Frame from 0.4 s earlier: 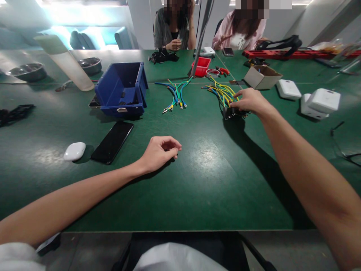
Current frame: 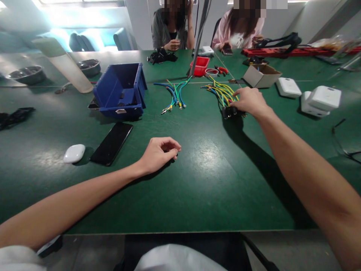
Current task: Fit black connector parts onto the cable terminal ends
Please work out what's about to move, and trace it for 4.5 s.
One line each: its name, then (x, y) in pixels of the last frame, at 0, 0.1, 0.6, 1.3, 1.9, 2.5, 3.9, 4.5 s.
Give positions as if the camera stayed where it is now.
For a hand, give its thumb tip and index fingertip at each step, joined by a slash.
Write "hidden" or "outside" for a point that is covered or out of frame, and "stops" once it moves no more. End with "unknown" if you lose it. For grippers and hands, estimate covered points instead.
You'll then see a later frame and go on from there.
blue cable with ring terminal: (180, 90) (180, 90) (180, 90) (180, 90) (180, 90) (180, 90) (179, 87) (190, 92)
left hand: (180, 152)/(181, 151) (180, 152)/(181, 151) (180, 152)/(181, 151) (178, 143)/(179, 143) (133, 102)/(135, 101) (131, 100)/(134, 98) (132, 94)/(135, 97) (133, 98)/(135, 98)
right hand: (231, 105)/(234, 97) (231, 105)/(234, 99) (229, 106)/(231, 103) (199, 113)/(198, 112) (201, 112)/(199, 113) (198, 115)/(196, 116) (182, 109)/(185, 107) (187, 107)/(189, 110)

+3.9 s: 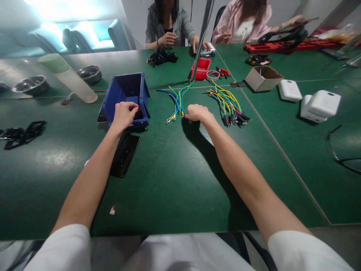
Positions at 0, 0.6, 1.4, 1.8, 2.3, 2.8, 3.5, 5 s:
blue cable with ring terminal: (182, 98) (193, 104) (212, 123) (219, 122) (220, 119) (220, 123) stops
black connector sleeve: hidden hidden hidden (147, 127) (180, 145) (183, 147) (184, 148) (186, 149)
left hand: (138, 108)/(141, 110) (139, 111)/(141, 110) (132, 108)/(137, 105) (148, 126)/(144, 123) (183, 148)/(180, 148) (186, 151)/(182, 150) (186, 151)/(182, 152) (189, 153)/(184, 154)
right hand: (185, 118)/(188, 115) (190, 118)/(192, 119) (200, 135)/(200, 139) (202, 137)/(201, 139) (202, 136)/(202, 139) (200, 136)/(204, 134) (199, 137)/(205, 137) (195, 141)/(201, 141)

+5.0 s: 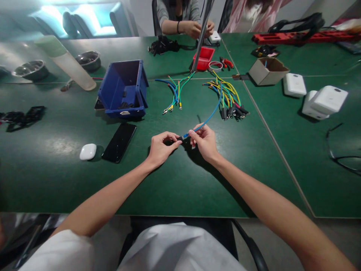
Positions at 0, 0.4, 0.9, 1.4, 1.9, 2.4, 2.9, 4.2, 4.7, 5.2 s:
right hand: (188, 131)/(195, 131) (188, 133)/(194, 133) (187, 134)/(194, 133) (187, 135)/(193, 133) (187, 134)/(194, 133) (187, 134)/(193, 133) (186, 135)/(193, 134) (182, 140)/(190, 137) stops

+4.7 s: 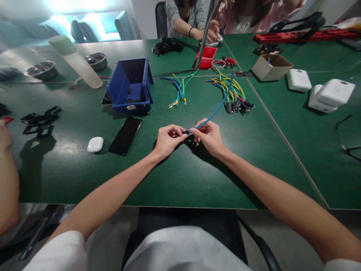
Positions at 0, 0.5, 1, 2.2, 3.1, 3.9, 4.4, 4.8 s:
right hand: (190, 130)/(196, 129) (190, 129)/(197, 128) (190, 130)/(196, 129) (190, 130)/(196, 130) (189, 132)/(196, 125) (191, 130)/(197, 122) (193, 128)/(198, 120) (192, 128)/(200, 120)

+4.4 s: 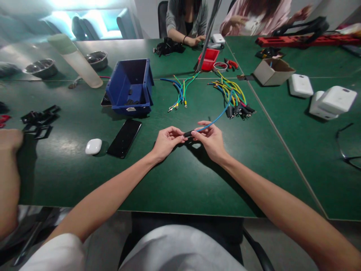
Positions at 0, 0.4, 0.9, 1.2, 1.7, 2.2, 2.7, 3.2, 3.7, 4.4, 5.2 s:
blue cable with ring terminal: (222, 114) (223, 113) (224, 111) (223, 110) (226, 118) (219, 119) (216, 121) (215, 120) (214, 121) (215, 120) (217, 119)
left hand: (187, 138)/(182, 135) (187, 138)/(183, 135) (185, 135)/(184, 134) (185, 135)/(185, 134) (188, 141)/(186, 136) (188, 145)/(185, 140) stops
right hand: (193, 133)/(199, 125) (192, 133)/(200, 124) (191, 135)/(199, 124) (191, 135)/(198, 125) (191, 139)/(194, 130) (189, 142)/(191, 133) (191, 132)/(192, 134) stops

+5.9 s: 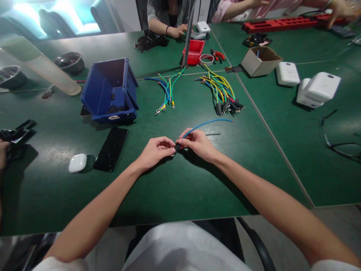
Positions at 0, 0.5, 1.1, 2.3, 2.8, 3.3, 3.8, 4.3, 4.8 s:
blue cable with ring terminal: (204, 124) (202, 125) (193, 130) (189, 110) (189, 110) (191, 110) (217, 112) (209, 62) (221, 52)
black connector sleeve: (177, 147) (175, 146) (174, 145) (177, 144) (176, 144) (178, 143) (200, 128) (209, 104) (221, 98)
left hand: (178, 151)/(174, 148) (174, 151)/(172, 148) (173, 153)/(174, 156) (176, 150)/(175, 146) (173, 149)/(177, 145) (171, 149)/(178, 146) (173, 152)/(180, 150) (173, 153)/(182, 153) (172, 152)/(181, 153)
right hand: (177, 142)/(181, 140) (176, 141)/(178, 140) (176, 141)/(176, 136) (176, 141)/(177, 126) (176, 141)/(178, 125) (179, 140)/(182, 123) (198, 126)/(203, 110) (206, 102)/(207, 89) (217, 91)/(219, 78)

